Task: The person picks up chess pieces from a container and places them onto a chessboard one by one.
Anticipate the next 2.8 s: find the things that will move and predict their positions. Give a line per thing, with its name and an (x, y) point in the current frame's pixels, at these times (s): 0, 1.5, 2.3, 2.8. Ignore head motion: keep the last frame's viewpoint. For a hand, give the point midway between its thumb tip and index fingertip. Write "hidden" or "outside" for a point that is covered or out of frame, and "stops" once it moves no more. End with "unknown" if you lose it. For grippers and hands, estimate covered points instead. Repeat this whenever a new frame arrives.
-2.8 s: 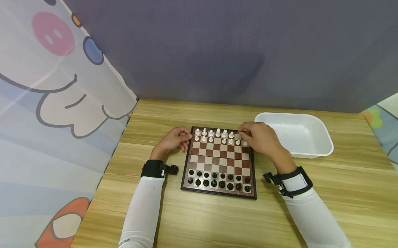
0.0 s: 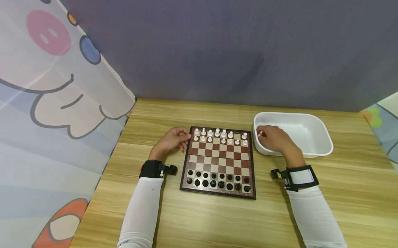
white chess pawn: (261, 134) (249, 124) (236, 127) (226, 132)
right hand: (261, 136) (253, 120) (239, 126) (229, 130)

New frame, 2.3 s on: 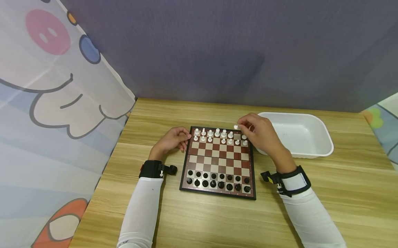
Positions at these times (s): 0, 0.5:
white chess pawn: (236, 127) (226, 132)
right hand: (239, 126) (229, 130)

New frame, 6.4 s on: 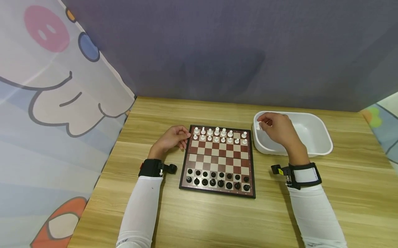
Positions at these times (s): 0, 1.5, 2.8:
white chess knight: (258, 126) (240, 128) (236, 133)
right hand: (262, 122) (242, 128) (235, 133)

